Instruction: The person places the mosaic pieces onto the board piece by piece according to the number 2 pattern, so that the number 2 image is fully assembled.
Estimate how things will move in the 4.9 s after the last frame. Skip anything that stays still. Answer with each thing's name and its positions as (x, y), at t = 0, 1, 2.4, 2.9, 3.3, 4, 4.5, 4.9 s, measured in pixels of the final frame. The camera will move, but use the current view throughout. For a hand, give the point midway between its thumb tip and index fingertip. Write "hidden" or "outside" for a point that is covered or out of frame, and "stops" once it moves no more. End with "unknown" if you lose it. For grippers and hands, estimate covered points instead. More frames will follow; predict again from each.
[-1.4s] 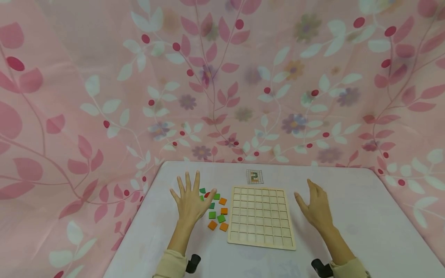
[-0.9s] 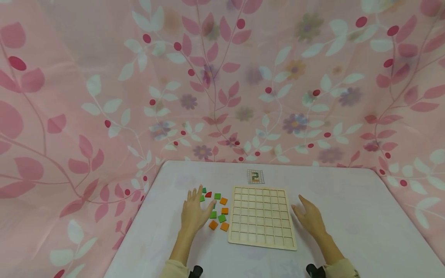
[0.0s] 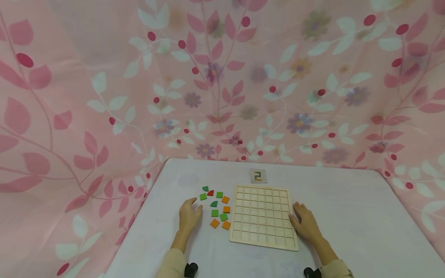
left hand: (197, 204) (200, 198) (202, 198) (204, 195) (212, 193) (212, 195) (210, 194) (208, 195)

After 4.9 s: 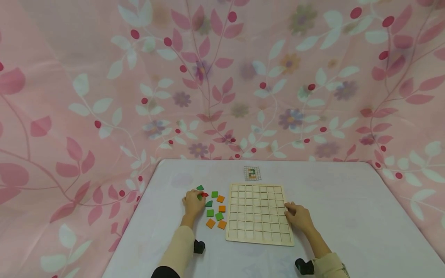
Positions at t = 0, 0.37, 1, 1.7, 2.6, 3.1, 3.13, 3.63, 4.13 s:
red quarter-circle mosaic piece: (204, 195) (204, 194) (205, 192) (245, 193) (264, 194) (264, 193) (262, 193) (233, 191) (206, 192)
left hand: (202, 195) (201, 196) (205, 194) (245, 194) (264, 194) (261, 195) (260, 195) (231, 193) (205, 193)

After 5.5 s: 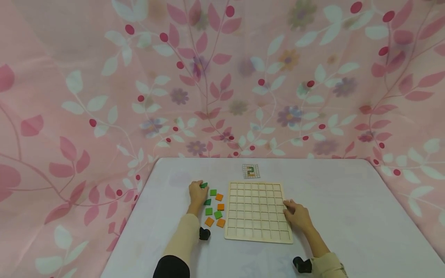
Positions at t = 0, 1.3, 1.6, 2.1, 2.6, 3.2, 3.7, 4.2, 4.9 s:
dark green quarter-circle mosaic piece: (204, 185) (256, 188) (262, 193) stops
green square mosaic piece: (213, 192) (213, 192) (213, 192) (213, 192) (213, 192) (213, 192) (213, 192) (213, 193) (224, 191)
left hand: (204, 185) (255, 190) (261, 194) (262, 194) (263, 196) (231, 190) (212, 192) (214, 195) (225, 193)

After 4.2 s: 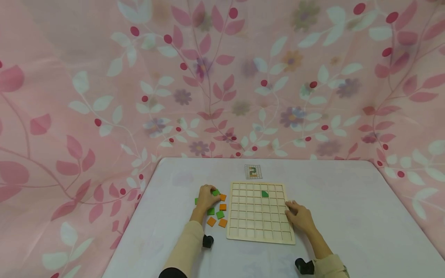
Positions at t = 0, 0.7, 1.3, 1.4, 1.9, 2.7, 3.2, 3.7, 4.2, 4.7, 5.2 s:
green square mosaic piece: (216, 193) (226, 191) (250, 192) (253, 192) (257, 193) stops
orange square mosaic piece: (222, 197) (222, 197) (222, 197) (222, 197) (222, 197) (222, 197) (222, 197) (222, 197) (222, 198) (225, 197) (243, 196)
left hand: (216, 195) (227, 193) (251, 194) (253, 194) (258, 193) (257, 194) (242, 196) (222, 199) (222, 200) (226, 199) (244, 197)

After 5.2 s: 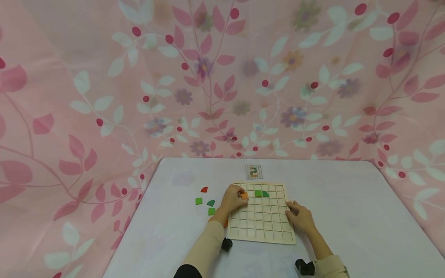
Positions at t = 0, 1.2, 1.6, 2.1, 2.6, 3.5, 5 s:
left hand: (245, 197) (250, 193) (248, 191) (249, 193) (245, 191) (197, 200) (200, 205)

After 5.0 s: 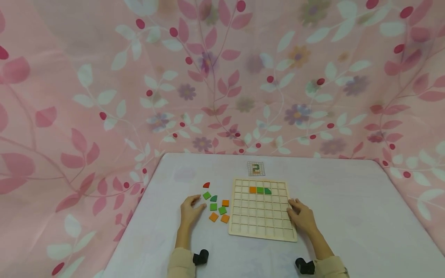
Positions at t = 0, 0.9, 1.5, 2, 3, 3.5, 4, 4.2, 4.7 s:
orange square mosaic piece: (225, 203) (225, 203) (227, 202) (225, 200) (225, 199) (231, 196) (238, 194) (240, 194) (234, 196)
left hand: (202, 201) (215, 206) (223, 204) (223, 203) (224, 201) (230, 199) (237, 197) (238, 196) (233, 199)

